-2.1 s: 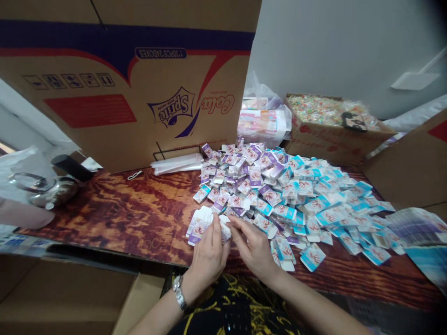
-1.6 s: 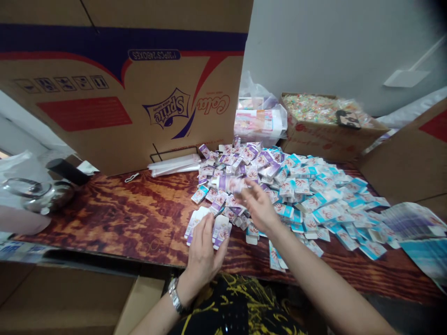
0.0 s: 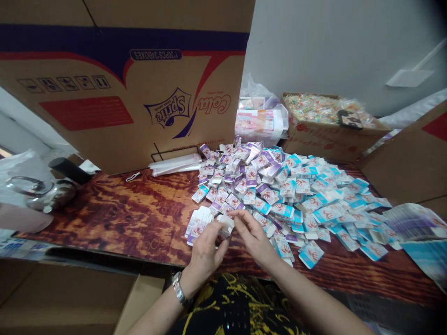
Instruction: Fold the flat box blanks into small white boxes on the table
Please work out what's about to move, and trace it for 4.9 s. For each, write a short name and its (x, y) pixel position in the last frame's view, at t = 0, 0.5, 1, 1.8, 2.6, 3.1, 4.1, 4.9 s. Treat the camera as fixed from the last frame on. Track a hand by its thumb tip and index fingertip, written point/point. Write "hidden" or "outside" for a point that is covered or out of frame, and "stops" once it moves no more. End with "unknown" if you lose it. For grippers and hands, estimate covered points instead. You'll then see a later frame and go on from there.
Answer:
small white and purple box: (225, 226) (220, 226) (240, 190) hidden hidden hidden hidden hidden
small white and purple box: hidden hidden (223, 232) (224, 223) (224, 225) (251, 175) hidden hidden
small white and purple box: hidden hidden hidden hidden hidden (224, 235) (226, 219) (223, 229)
left hand: (222, 239)/(225, 225) (221, 237)/(214, 215) (222, 237)/(220, 221) (223, 235)/(219, 214) (224, 234)/(219, 212) (220, 230)/(211, 210) (227, 232)/(214, 208) (224, 235)/(224, 219)
right hand: (235, 220)/(228, 218) (229, 234)/(217, 227) (236, 202)/(237, 185) (230, 226)/(228, 222) (231, 223)/(224, 221) (253, 187)/(253, 177) (231, 222)/(231, 227) (232, 230)/(224, 225)

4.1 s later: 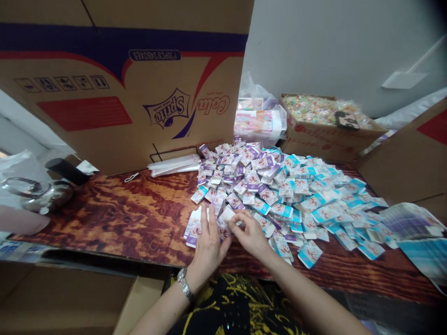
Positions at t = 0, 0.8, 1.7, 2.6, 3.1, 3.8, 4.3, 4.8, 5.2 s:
small white and purple box: (226, 220) (222, 229) (236, 188) hidden hidden hidden hidden hidden hidden
left hand: (227, 233)/(213, 208) (224, 235)/(223, 220) (222, 236)/(211, 214) (226, 247)/(222, 222) (223, 238)/(219, 218) (222, 241)/(219, 220) (224, 239)/(216, 212) (220, 237)/(224, 220) (226, 246)/(220, 220)
right hand: (230, 223)/(231, 227) (232, 230)/(223, 226) (244, 198)/(243, 187) (228, 226)/(229, 231) (230, 235)/(223, 233) (228, 227)/(226, 226) (227, 223)/(221, 219) (227, 237)/(227, 228) (230, 227)/(230, 232)

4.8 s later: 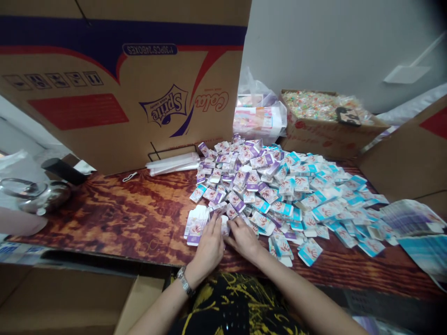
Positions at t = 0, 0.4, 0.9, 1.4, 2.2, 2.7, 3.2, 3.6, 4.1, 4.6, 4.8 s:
small white and purple box: hidden hidden hidden hidden (216, 233) (216, 233) (219, 229) (224, 226) (224, 221) (225, 227) (223, 229)
left hand: (220, 236)/(224, 219) (226, 244)/(221, 218) (223, 237)/(220, 218) (224, 237)/(219, 215) (240, 246)/(237, 238) (229, 255)/(225, 240) (223, 253)/(227, 248) (226, 244)/(223, 224) (222, 235)/(223, 215) (225, 237)/(225, 224) (224, 237)/(220, 217)
right hand: (228, 236)/(227, 227) (230, 226)/(230, 231) (229, 235)/(223, 232) (229, 225)/(224, 224) (220, 222)/(214, 212) (199, 295)/(186, 274) (228, 234)/(227, 228) (228, 225)/(228, 227) (232, 227)/(229, 226) (234, 221)/(228, 218) (229, 224)/(223, 221)

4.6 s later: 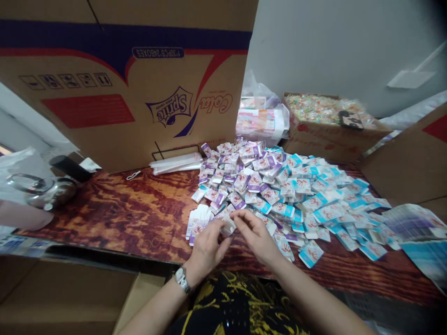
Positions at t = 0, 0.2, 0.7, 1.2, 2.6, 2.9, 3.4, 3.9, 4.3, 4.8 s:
small white and purple box: (227, 226) (224, 228) (223, 212) (244, 165) stops
left hand: (226, 236)/(227, 223) (226, 236)/(222, 216) (224, 233)/(212, 210) (223, 236)/(228, 221) (225, 236)/(221, 216) (225, 236)/(219, 214) (223, 243)/(224, 228) (228, 241)/(223, 218) (227, 237)/(224, 217) (224, 236)/(218, 212)
right hand: (236, 220)/(230, 217) (231, 223)/(225, 220) (234, 206)/(233, 191) (228, 239)/(228, 228) (230, 224)/(226, 223) (228, 230)/(221, 227) (227, 236)/(226, 225) (232, 226)/(233, 231) (236, 233)/(228, 226) (231, 225)/(223, 222)

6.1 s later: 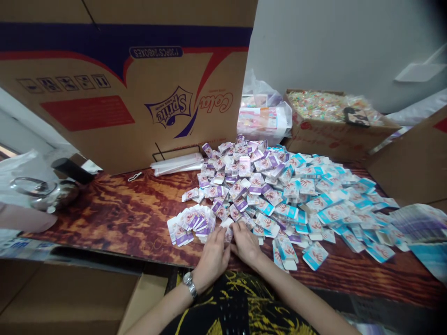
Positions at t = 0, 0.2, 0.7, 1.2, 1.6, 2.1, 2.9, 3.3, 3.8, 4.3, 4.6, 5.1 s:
small white and purple box: (227, 230) (227, 229) (230, 221) (229, 221) (229, 222) (228, 222) (223, 220) (225, 223) (221, 219) hidden hidden hidden
left hand: (225, 245)/(228, 228) (225, 250)/(227, 229) (227, 237)/(226, 215) (225, 229)/(226, 211) (222, 227)/(228, 212) (222, 228)/(226, 213) (222, 230)/(217, 210) (226, 233)/(225, 221) (220, 231)/(216, 208) (221, 238)/(222, 223) (223, 248)/(225, 229) (228, 238)/(226, 220)
right hand: (231, 244)/(231, 230) (231, 233)/(232, 230) (231, 226)/(236, 232) (230, 224)/(231, 225) (230, 227)/(229, 227) (225, 230)/(227, 232) (231, 225)/(226, 217) (232, 219)/(225, 216) (226, 230)/(217, 223) (231, 214)/(232, 201) (231, 242)/(231, 232) (234, 229)/(230, 222)

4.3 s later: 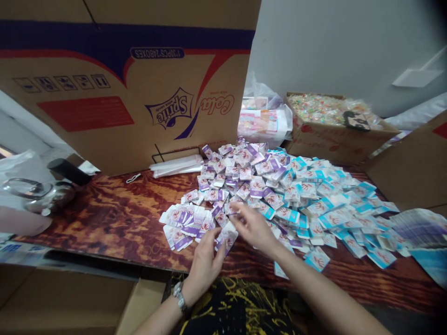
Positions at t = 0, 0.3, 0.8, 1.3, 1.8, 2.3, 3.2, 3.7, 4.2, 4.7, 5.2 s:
small white and purple box: hidden hidden hidden hidden hidden (227, 236) (225, 229) (226, 233) (236, 180) hidden hidden
left hand: (222, 242)/(223, 227) (224, 252)/(226, 232) (228, 242)/(227, 224) (226, 243)/(227, 227) (225, 237)/(217, 211) (225, 247)/(227, 232) (225, 240)/(221, 220) (226, 242)/(222, 218) (224, 236)/(214, 212) (225, 253)/(227, 233) (228, 255)/(228, 231)
right hand: (233, 218)/(233, 204) (232, 246)/(232, 236) (236, 233)/(232, 227) (236, 226)/(229, 225) (229, 228)/(221, 218) (231, 246)/(232, 233) (237, 238)/(230, 231) (232, 229)/(228, 228) (244, 198)/(249, 182) (232, 246)/(234, 235) (234, 235)/(234, 238)

